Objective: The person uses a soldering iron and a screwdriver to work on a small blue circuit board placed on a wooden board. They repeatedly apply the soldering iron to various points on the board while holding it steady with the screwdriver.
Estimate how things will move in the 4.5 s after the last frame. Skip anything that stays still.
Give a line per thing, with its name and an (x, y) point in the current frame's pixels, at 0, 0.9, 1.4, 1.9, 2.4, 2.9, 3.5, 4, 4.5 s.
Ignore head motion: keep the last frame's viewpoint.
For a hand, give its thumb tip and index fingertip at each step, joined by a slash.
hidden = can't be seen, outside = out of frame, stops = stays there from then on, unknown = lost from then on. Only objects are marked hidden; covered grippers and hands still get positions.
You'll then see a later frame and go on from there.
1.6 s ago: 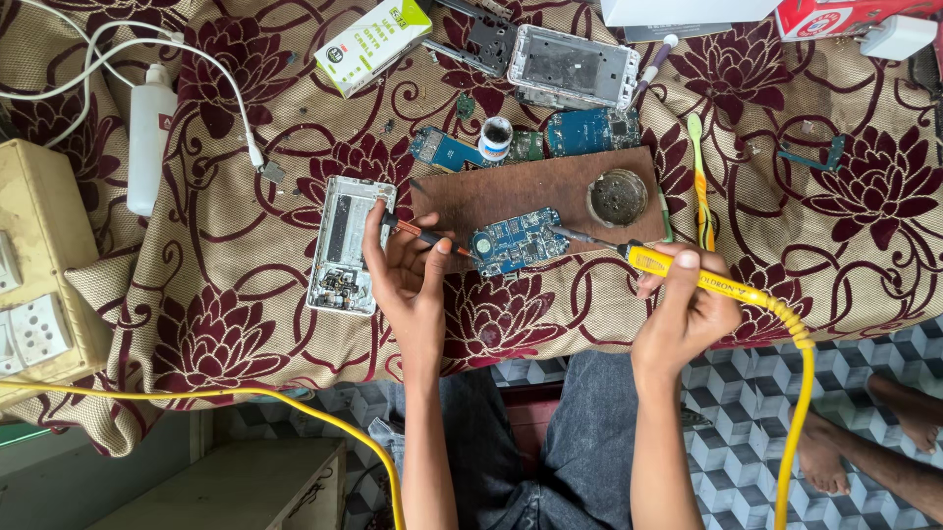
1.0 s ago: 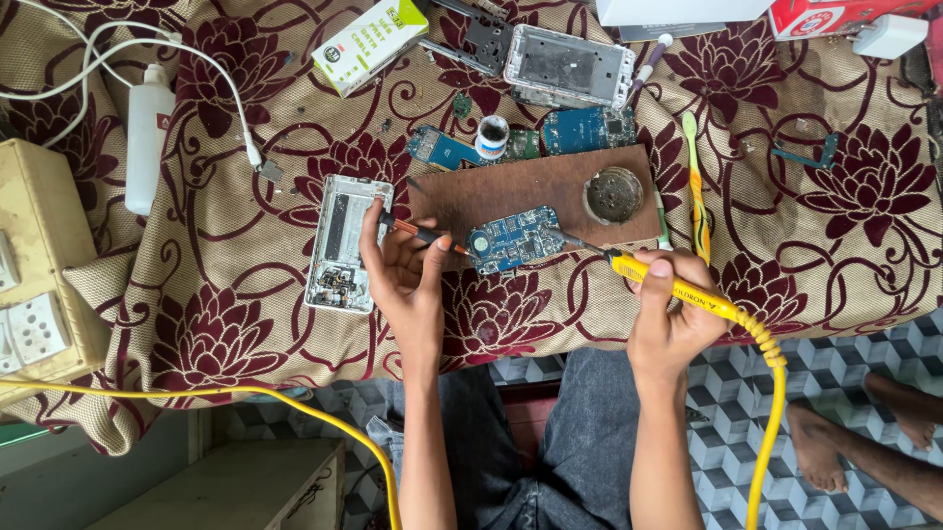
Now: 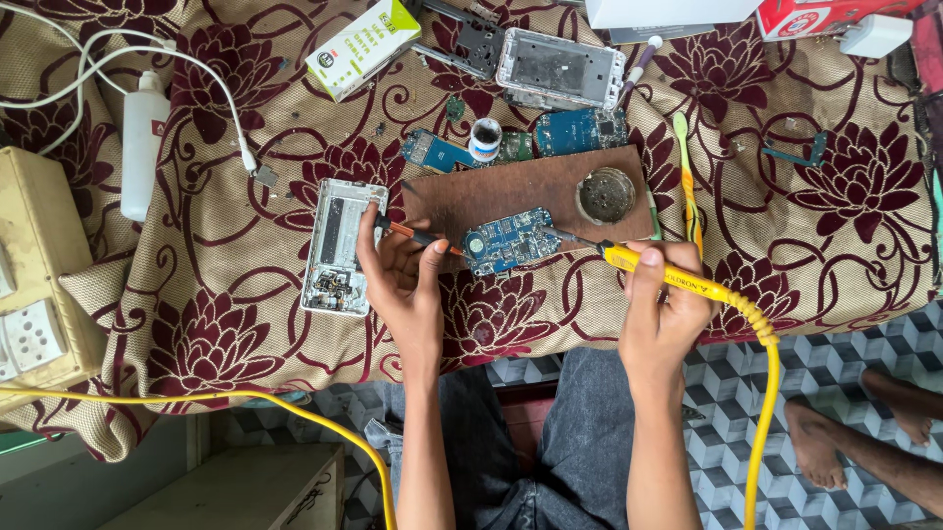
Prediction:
right hand: (648, 251)/(633, 253) (643, 242)/(631, 245) (641, 242)/(628, 246) (637, 242)/(626, 244) (636, 241)/(625, 243) (634, 241)/(622, 244) (636, 242)/(625, 244) (640, 241)/(627, 242) (649, 242)/(642, 235)

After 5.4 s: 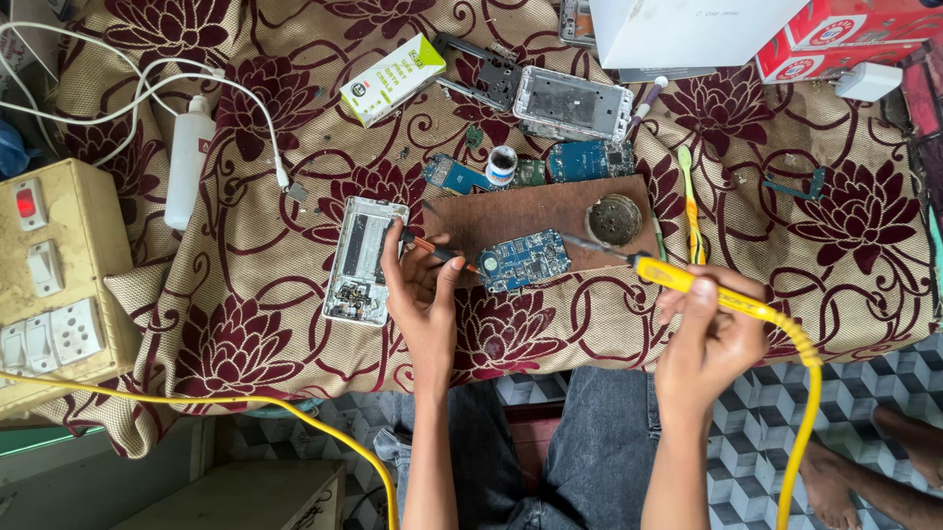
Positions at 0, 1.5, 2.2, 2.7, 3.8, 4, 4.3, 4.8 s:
yellow soldering iron: (685, 283) (675, 289) (663, 303) (648, 302) (637, 313) (632, 310) (639, 312) (641, 313)
right hand: (702, 281)/(696, 273) (663, 275)/(667, 268) (666, 284)/(651, 281) (645, 286)/(637, 279) (635, 292)/(628, 285) (632, 292)/(625, 284) (637, 292)/(630, 284) (640, 295)/(631, 289)

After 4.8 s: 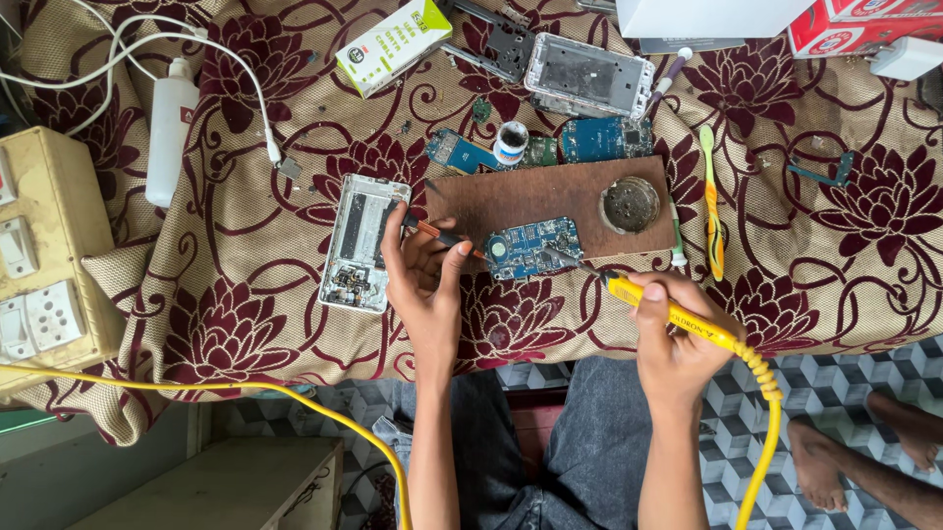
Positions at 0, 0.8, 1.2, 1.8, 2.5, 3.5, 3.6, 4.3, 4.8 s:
yellow soldering iron: (650, 302) (648, 310) (648, 309) (654, 313) (633, 306) (739, 313) (739, 312) (741, 316) (731, 315)
orange and black screwdriver: (441, 234) (440, 236) (442, 236) (441, 236) (433, 242) (473, 266) (476, 269) (466, 279) (475, 312)
left hand: (462, 246)/(405, 202) (462, 245)/(405, 202) (463, 245)/(405, 202) (462, 245)/(404, 203) (453, 248)/(390, 223) (490, 261)/(443, 225) (493, 271)/(462, 237) (468, 290)/(452, 236) (527, 307)/(484, 276)
right hand: (650, 283)/(640, 276) (647, 287)/(637, 282) (645, 286)/(633, 283) (656, 288)/(642, 285) (629, 286)/(621, 280) (759, 297)/(723, 299) (755, 296)/(721, 298) (760, 297)/(726, 302) (749, 295)/(719, 299)

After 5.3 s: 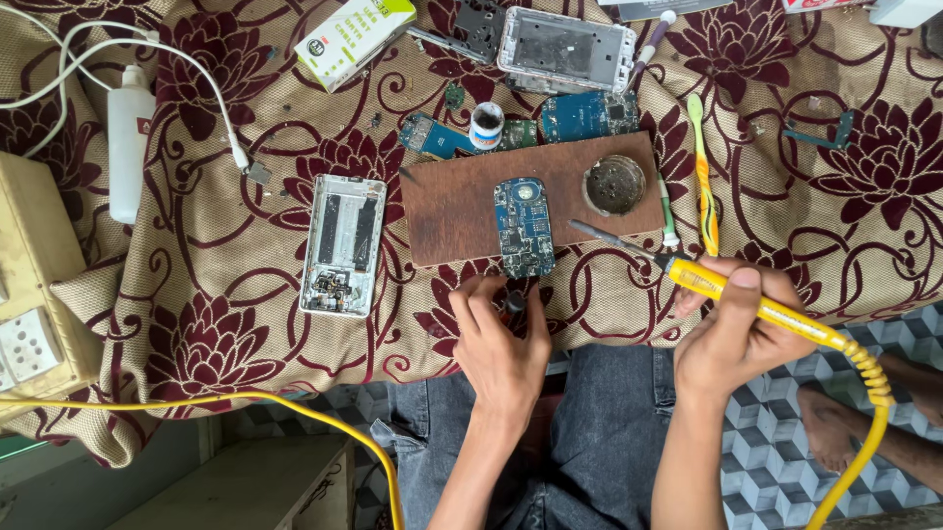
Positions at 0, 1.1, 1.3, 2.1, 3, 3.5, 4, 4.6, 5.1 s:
yellow soldering iron: (728, 293) (666, 267) (660, 267) (650, 267) (637, 273) stops
orange and black screwdriver: (514, 300) (439, 186) (446, 185) (453, 194) stops
left hand: (530, 289)/(495, 280) (425, 179)/(428, 168) (434, 177)/(439, 172) (447, 184)/(448, 181) stops
right hand: (742, 271)/(713, 278) (676, 249)/(649, 248) (671, 248)/(643, 249) (661, 249)/(636, 251) (644, 257)/(623, 255) stops

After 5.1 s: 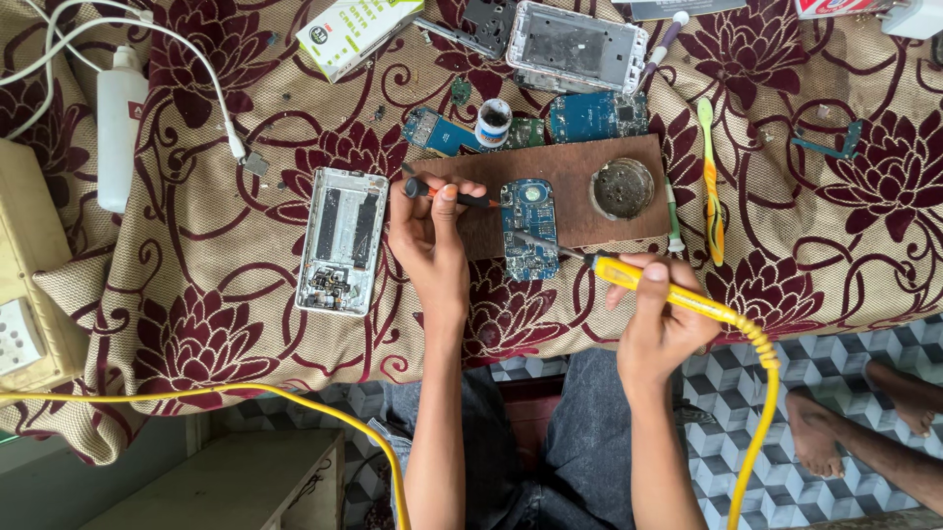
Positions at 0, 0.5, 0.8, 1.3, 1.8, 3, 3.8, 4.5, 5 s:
yellow soldering iron: (642, 281) (651, 276) (649, 277) (643, 279) (650, 283) (649, 282) (658, 274) (666, 267) (650, 260)
right hand: (652, 265)/(629, 260) (667, 260)/(639, 255) (663, 260)/(635, 256) (657, 264)/(633, 262) (663, 265)/(637, 262) (664, 263)/(637, 261) (674, 257)/(644, 256) (682, 247)/(649, 249) (660, 242)/(636, 243)

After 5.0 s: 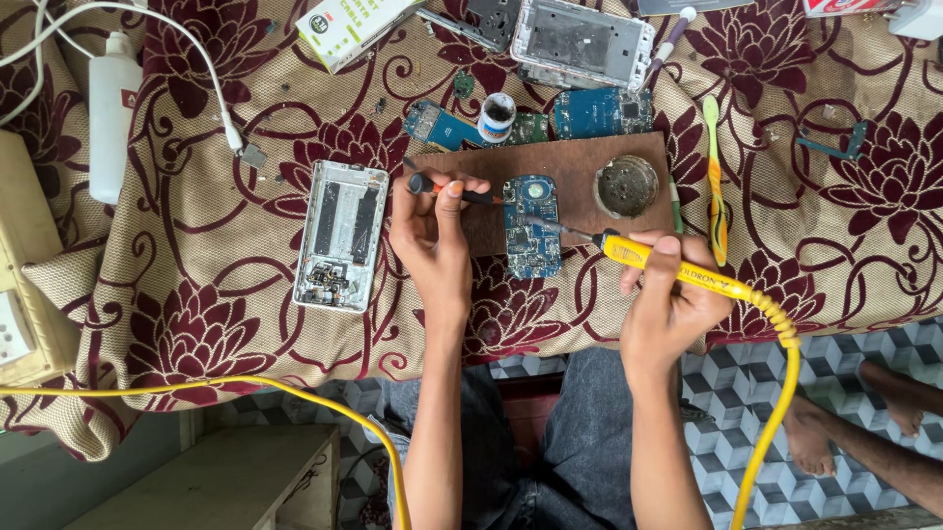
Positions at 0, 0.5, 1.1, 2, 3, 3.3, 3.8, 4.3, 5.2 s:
yellow soldering iron: (651, 259) (661, 224) (655, 232) (657, 235) (661, 237) (650, 234) (647, 230) (658, 241) (653, 240)
right hand: (662, 240)/(638, 241) (667, 200)/(641, 207) (664, 208)/(634, 215) (671, 210)/(641, 217) (675, 210)/(641, 219) (665, 211)/(632, 219) (661, 209)/(630, 213) (674, 215)/(644, 221) (669, 216)/(639, 223)

